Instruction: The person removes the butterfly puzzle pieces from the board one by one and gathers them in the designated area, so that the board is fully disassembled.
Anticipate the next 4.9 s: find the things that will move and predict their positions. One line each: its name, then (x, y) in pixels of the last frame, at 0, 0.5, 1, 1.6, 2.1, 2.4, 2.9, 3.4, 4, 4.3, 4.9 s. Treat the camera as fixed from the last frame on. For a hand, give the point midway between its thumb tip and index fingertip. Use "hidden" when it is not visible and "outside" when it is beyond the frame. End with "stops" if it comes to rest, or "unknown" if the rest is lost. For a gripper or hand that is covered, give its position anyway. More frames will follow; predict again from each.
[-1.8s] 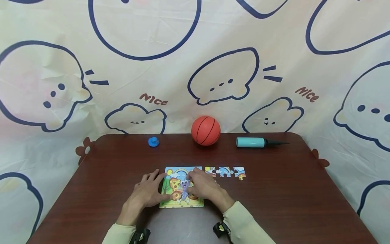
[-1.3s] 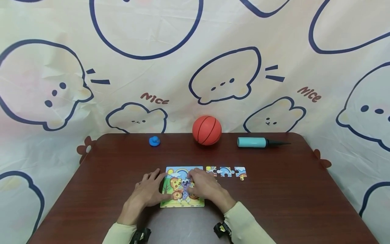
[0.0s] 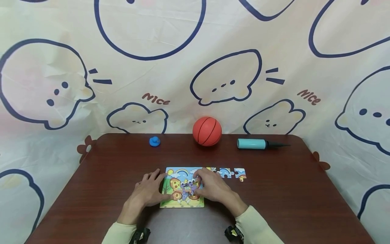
puzzle piece with purple butterfly face: (193, 185) (204, 184) (214, 183) (227, 186) (227, 187) (226, 186) hidden hidden hidden hidden hidden
right hand: (190, 186) (202, 185) (213, 185) (225, 187) (225, 187) (220, 185) (207, 187) (197, 187) (192, 186) stops

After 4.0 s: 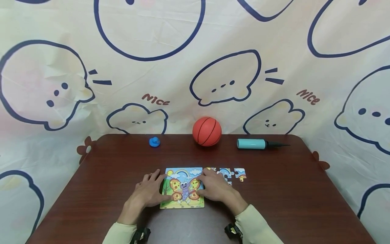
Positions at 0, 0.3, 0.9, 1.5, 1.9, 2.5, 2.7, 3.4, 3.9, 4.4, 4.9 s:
puzzle piece with yellow upper wing: (195, 184) (195, 184) (196, 184) (196, 184) (198, 182) (214, 182) (219, 182) (237, 182) (243, 185) stops
right hand: (192, 187) (192, 187) (192, 186) (193, 183) (197, 182) (211, 181) (216, 181) (234, 180) (242, 182) (242, 182) (227, 185)

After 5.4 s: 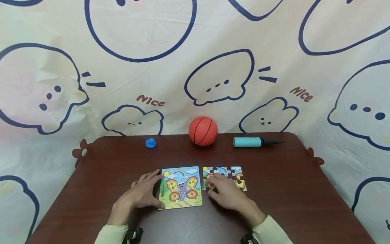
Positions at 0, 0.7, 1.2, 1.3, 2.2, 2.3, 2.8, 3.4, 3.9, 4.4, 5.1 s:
green corner puzzle piece: (168, 201) (168, 201) (168, 201) (168, 201) (167, 200) (167, 200) (170, 198) (187, 198) (201, 198) (209, 200) (209, 200)
right hand: (202, 189) (175, 198) (168, 199) (168, 199) (168, 199) (168, 199) (172, 197) (187, 201) (200, 200) (209, 202) (204, 200)

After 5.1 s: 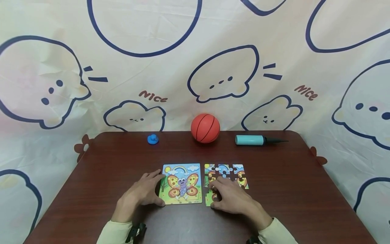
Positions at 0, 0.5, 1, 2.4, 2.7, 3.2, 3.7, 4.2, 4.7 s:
puzzle piece with purple butterfly tail: (182, 197) (182, 197) (182, 197) (182, 194) (181, 194) (181, 193) (187, 193) (198, 191) (211, 191)
right hand: (206, 197) (195, 194) (187, 193) (180, 193) (180, 193) (179, 190) (185, 190) (196, 188) (208, 188)

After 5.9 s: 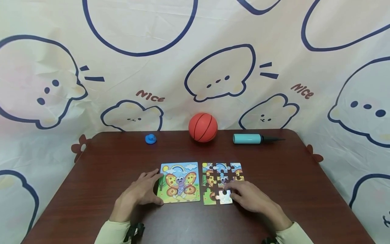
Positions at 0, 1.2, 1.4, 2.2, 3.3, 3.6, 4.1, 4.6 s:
corner puzzle piece with orange wing: (193, 193) (193, 193) (193, 193) (193, 193) (191, 193) (190, 192) (197, 186) (208, 185)
right hand: (222, 192) (209, 190) (205, 190) (188, 193) (186, 189) (184, 188) (192, 181) (201, 181)

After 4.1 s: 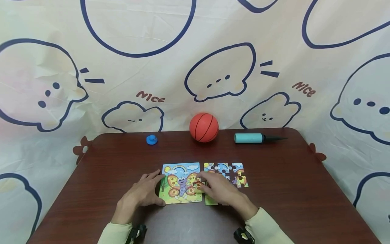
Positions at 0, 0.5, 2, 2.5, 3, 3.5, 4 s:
corner puzzle piece with orange wing: (199, 186) (209, 185) (245, 194) (247, 199) stops
right hand: (193, 182) (203, 181) (239, 187) (240, 192) (239, 188) (237, 177) (228, 172)

